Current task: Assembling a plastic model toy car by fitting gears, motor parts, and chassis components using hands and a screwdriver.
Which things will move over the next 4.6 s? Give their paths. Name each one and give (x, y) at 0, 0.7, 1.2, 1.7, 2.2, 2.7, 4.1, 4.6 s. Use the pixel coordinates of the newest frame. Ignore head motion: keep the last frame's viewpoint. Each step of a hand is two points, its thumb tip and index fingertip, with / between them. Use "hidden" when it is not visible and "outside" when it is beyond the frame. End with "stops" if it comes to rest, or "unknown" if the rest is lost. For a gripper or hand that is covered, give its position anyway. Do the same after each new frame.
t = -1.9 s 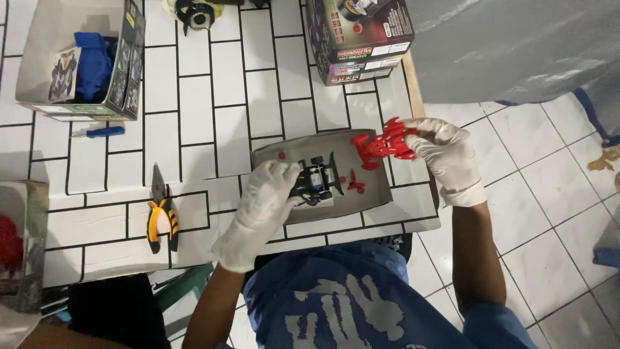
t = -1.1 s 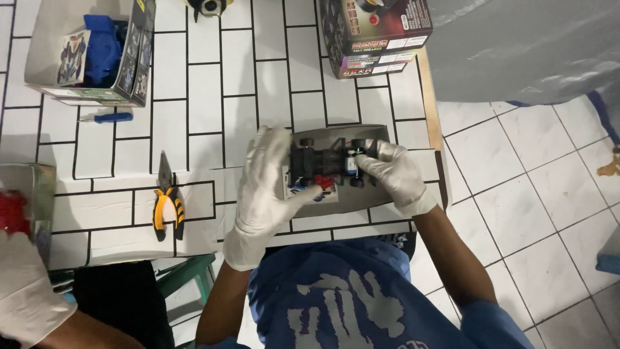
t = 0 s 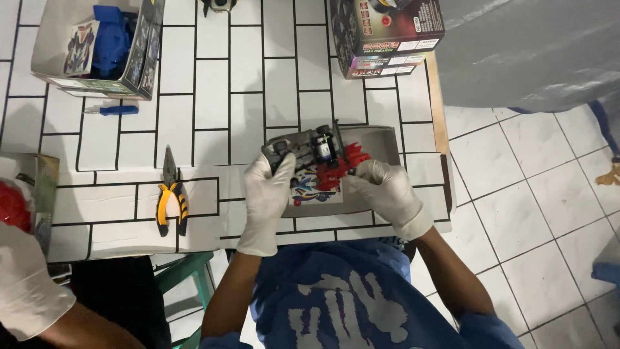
black toy car chassis: (304, 151) (327, 152) (335, 142) (326, 172) (291, 165) (306, 155) (318, 160) (304, 157)
left hand: (293, 151)/(291, 144) (259, 137)/(290, 133) (335, 176)/(313, 141) (291, 166)/(297, 143) (291, 167)/(279, 158) (307, 156)/(301, 152) (324, 134)/(323, 135) (297, 152)/(290, 130)
right hand: (344, 180)/(350, 176) (360, 150)/(356, 142) (336, 171)/(343, 167) (351, 160)/(351, 159) (336, 188)/(341, 183) (327, 199)/(321, 193) (332, 202)/(326, 190) (336, 162)/(338, 153)

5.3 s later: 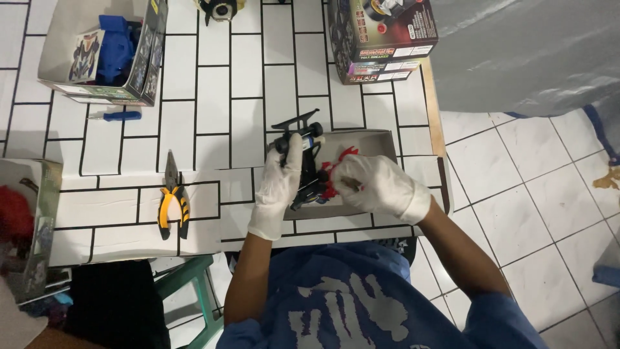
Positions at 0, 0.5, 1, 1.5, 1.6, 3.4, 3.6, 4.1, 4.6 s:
black toy car chassis: (305, 163) (307, 154) (304, 164) (328, 160) (328, 166) (320, 165) stops
small black toy wheel: hidden hidden hidden (346, 187) (348, 192) (390, 179) (384, 171) (370, 170) hidden
left hand: (306, 138)/(299, 143) (299, 155)/(296, 146) (283, 141)/(277, 150) (327, 187)/(325, 200) (328, 197)/(324, 209) (344, 194)/(322, 207) (367, 195)/(352, 180) (336, 156)/(327, 162) (370, 185)/(365, 192)
right hand: (336, 191)/(334, 183) (318, 185)/(319, 179) (355, 160)/(355, 148) (336, 189)/(337, 176) (342, 194)/(340, 181) (408, 180)/(405, 167) (378, 167)/(377, 154) (366, 170)/(366, 155) (379, 179)/(371, 177)

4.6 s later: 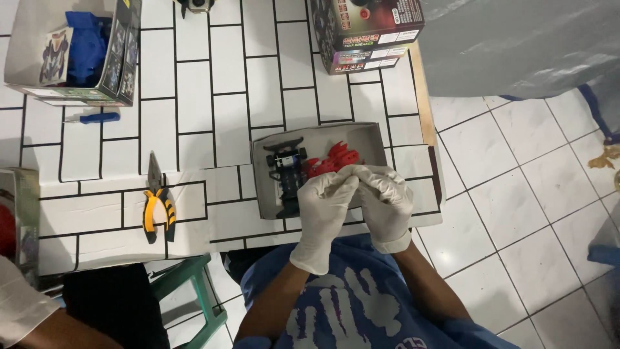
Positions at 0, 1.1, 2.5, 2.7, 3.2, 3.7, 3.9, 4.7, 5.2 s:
black toy car chassis: (288, 178) (288, 178) (288, 178) (292, 180) (296, 193) (269, 182) (289, 187) (324, 187) (327, 181)
black wheel with metal axle: (270, 161) (270, 161) (270, 161) (270, 161) hidden hidden hidden (273, 173) (218, 192)
left hand: (358, 179)/(352, 187) (306, 181)/(306, 163) (289, 191)/(274, 191) (287, 190)/(276, 194) (273, 155)/(288, 152) (262, 156)/(268, 156) (288, 161)/(294, 169) (282, 173)/(291, 191) (242, 179)/(250, 180)
right hand: (370, 171)/(361, 170) (326, 197)/(323, 183) (296, 184)/(302, 168) (302, 171)/(311, 162) (311, 164)/(313, 151) (345, 172)/(340, 152) (315, 165)/(317, 151) (300, 173)/(309, 162) (304, 167)/(317, 157)

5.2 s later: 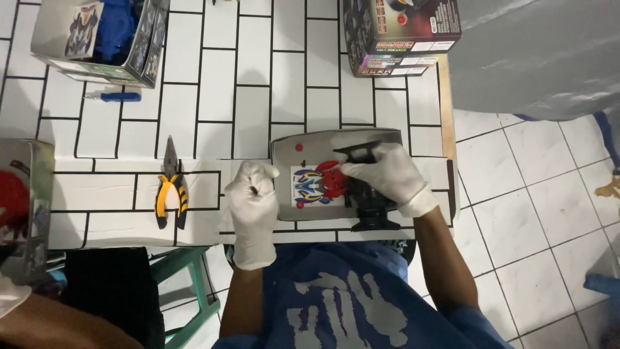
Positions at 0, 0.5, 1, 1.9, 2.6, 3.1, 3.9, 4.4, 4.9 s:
black toy car chassis: (367, 189) (354, 177) (364, 189) (426, 179) (333, 139) (332, 143) (321, 168) stops
black wheel with metal axle: (255, 189) hidden hidden hidden (321, 188) (312, 166) (315, 172) (338, 183) (350, 186)
left hand: (263, 174)/(272, 176) (325, 173)/(317, 172) (323, 194)/(318, 189) (343, 221)/(326, 226) (317, 179)/(314, 164) (322, 155)/(316, 157) (296, 164)/(303, 136) (340, 188)/(327, 160) (347, 188)/(348, 174)
right hand: (327, 168)/(340, 159) (323, 151)/(331, 154) (322, 177)/(325, 167) (383, 182)/(375, 183) (321, 159)/(323, 149) (339, 156)/(336, 139) (324, 175)/(323, 150) (341, 184)/(340, 170) (339, 185)/(350, 158)

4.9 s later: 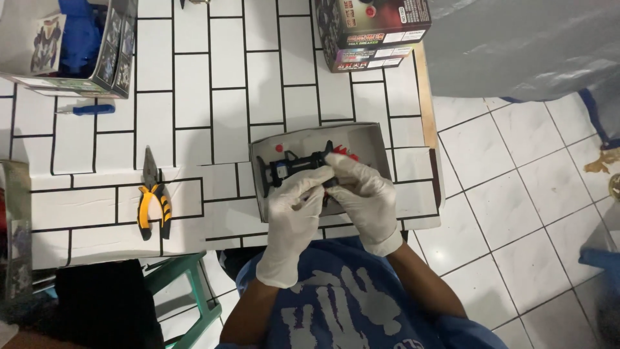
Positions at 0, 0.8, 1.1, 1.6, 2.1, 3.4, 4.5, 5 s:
black wheel with metal axle: (327, 183) (334, 181) (373, 178) (369, 164) hidden hidden hidden hidden
left hand: (325, 185)/(325, 171) (341, 184)/(331, 179) (321, 195)/(314, 189) (318, 205)/(313, 197) (316, 211)/(312, 201) (363, 188)/(359, 180) (357, 201)/(354, 196) (359, 194)/(355, 188)
right hand: (318, 183)/(327, 154) (339, 180)/(340, 172) (366, 174)/(357, 166) (370, 192)/(373, 185) (345, 185)/(355, 182) (377, 200)/(362, 189) (345, 202)/(353, 202) (353, 186)/(357, 185)

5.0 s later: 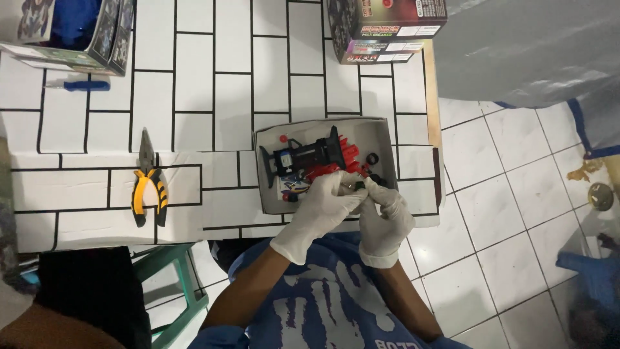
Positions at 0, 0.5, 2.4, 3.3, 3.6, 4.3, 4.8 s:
black toy car chassis: (303, 157) (303, 157) (317, 184) (303, 180) (306, 182) (303, 187) (309, 191)
left hand: (366, 191)/(361, 185) (302, 174)/(300, 143) (301, 174)/(322, 167) (285, 149)/(314, 152) (293, 158)/(287, 155) (299, 164)/(290, 146) (302, 167)/(293, 144)
right hand: (358, 183)/(363, 182) (376, 176)/(351, 171) (335, 188)/(327, 169) (321, 167)/(327, 154) (303, 178)/(311, 159) (334, 173)/(334, 160) (315, 189)/(316, 180)

